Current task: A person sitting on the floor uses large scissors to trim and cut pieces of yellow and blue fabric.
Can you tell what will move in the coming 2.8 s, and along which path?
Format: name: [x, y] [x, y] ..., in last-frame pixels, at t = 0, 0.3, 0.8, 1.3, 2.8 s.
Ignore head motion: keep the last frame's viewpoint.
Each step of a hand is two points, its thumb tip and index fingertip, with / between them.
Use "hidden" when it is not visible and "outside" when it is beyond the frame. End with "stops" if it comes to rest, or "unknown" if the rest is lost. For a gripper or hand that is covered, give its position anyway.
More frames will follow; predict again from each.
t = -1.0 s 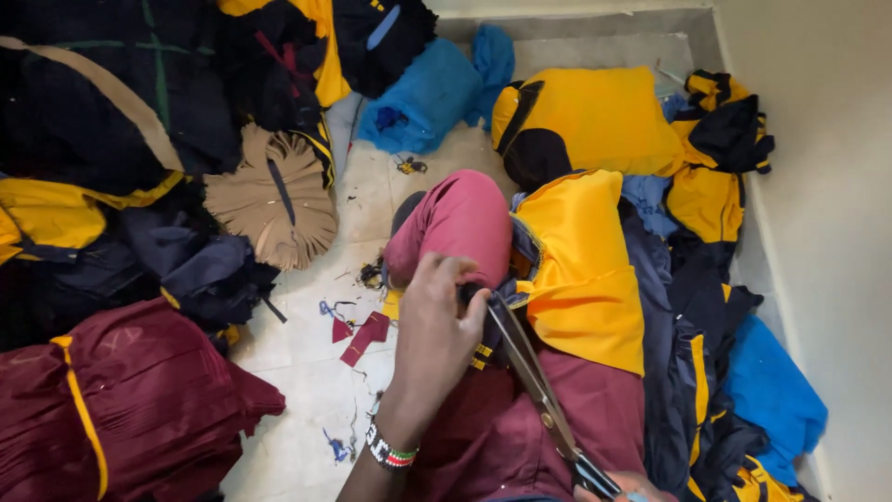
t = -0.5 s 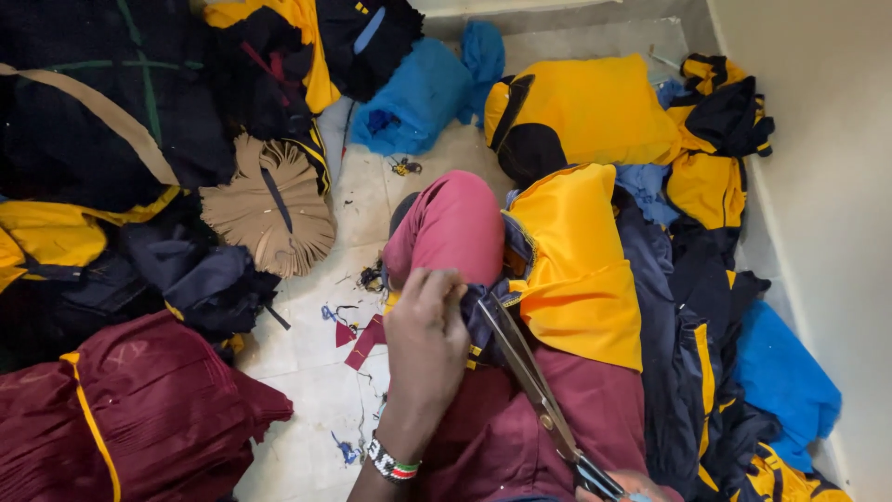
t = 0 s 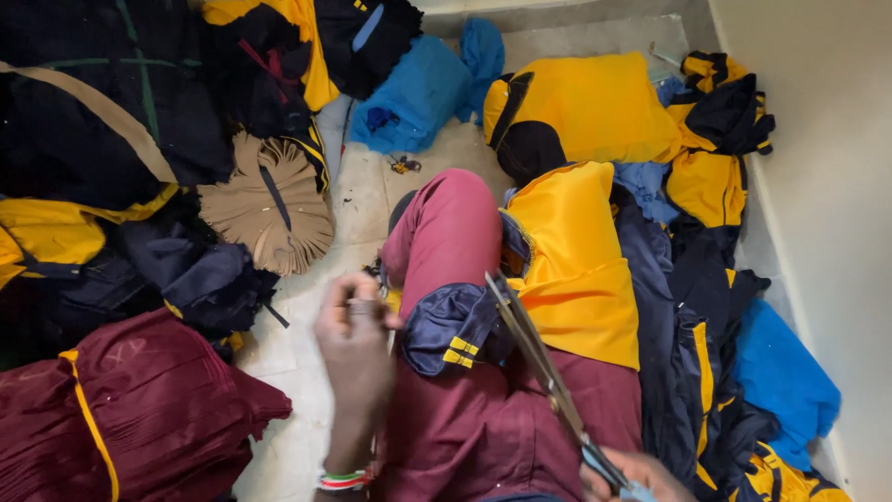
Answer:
large metal scissors: hidden [535, 232] [538, 326] [599, 335] [545, 405]
yellow and navy garment: [555, 276] [555, 276] [546, 286] [513, 240] [522, 272]
left hand: [370, 285]/[380, 293] [343, 312]/[316, 333] [443, 314]/[476, 331] [397, 262]/[399, 253] [492, 389]/[473, 302]

